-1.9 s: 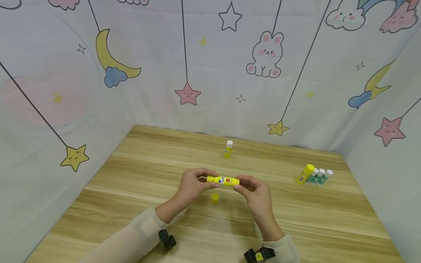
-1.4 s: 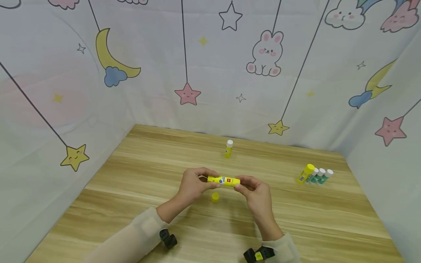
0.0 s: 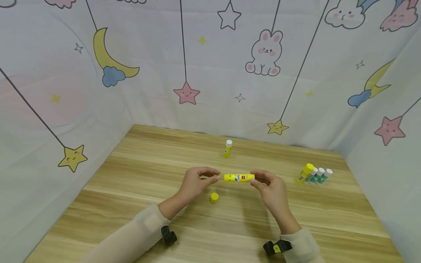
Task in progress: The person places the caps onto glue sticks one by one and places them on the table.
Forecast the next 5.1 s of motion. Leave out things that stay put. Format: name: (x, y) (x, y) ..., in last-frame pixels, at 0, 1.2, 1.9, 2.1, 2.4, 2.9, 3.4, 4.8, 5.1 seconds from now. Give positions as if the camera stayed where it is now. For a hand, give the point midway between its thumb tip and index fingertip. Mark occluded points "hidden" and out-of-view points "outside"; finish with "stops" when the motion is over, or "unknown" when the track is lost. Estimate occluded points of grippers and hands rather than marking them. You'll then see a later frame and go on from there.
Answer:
yellow glue stick: (239, 178) (283, 174) (296, 174) stops
left hand: (216, 175) (214, 174) (213, 175) (213, 175) (214, 174) (216, 169) (217, 163) (224, 149) (225, 148)
right hand: (246, 175) (283, 166) (293, 165) (293, 165) (296, 164) (296, 163) (295, 162) (229, 190) (229, 191)

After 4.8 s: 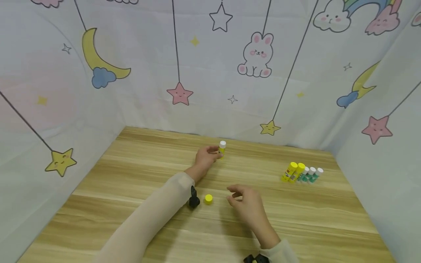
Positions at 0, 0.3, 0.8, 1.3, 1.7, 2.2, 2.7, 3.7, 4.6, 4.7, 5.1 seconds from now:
yellow glue stick: (222, 150) (222, 151) (223, 152) (222, 152) (219, 153) (216, 156) (213, 158) (208, 164) (205, 168) stops
yellow glue stick cap: (209, 199) (209, 199) (209, 199) (209, 199) (209, 199) (209, 199) (209, 199) (209, 199) (213, 197) (215, 195) (217, 193)
left hand: (217, 150) (219, 149) (220, 150) (219, 150) (218, 152) (215, 155) (210, 159) (206, 165) (202, 170) (201, 170) (199, 173)
right hand: (223, 191) (223, 192) (223, 194) (223, 193) (220, 194) (214, 193) (209, 194) (203, 200) (206, 196) (208, 195) (212, 191)

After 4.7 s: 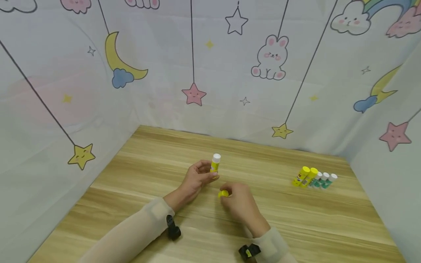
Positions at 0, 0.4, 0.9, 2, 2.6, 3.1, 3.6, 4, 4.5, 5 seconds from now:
yellow glue stick: (215, 166) (215, 168) (215, 169) (216, 174) (216, 175) (216, 177) (217, 178) (218, 178) stops
yellow glue stick cap: (224, 194) (226, 191) (229, 186) (238, 178) (237, 178) (235, 179) stops
right hand: (217, 193) (221, 189) (225, 184) (234, 177) (234, 178) (231, 178) stops

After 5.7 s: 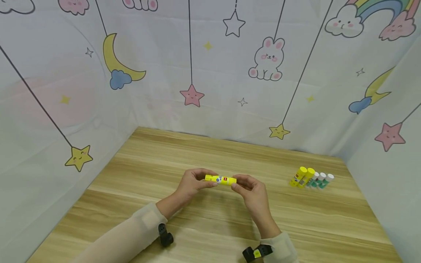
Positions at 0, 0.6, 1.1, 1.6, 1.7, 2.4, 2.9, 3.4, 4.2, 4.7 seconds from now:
yellow glue stick: (220, 180) (222, 180) (223, 181) (224, 181) (224, 181) (226, 179) (231, 180) (241, 180) (280, 176) (288, 177)
yellow glue stick cap: (233, 181) (235, 182) (236, 182) (236, 182) (237, 183) (238, 180) (242, 179) (252, 177) (287, 171) hidden
right hand: (228, 180) (229, 181) (231, 181) (232, 181) (232, 181) (233, 178) (238, 177) (247, 175) (277, 170) (285, 169)

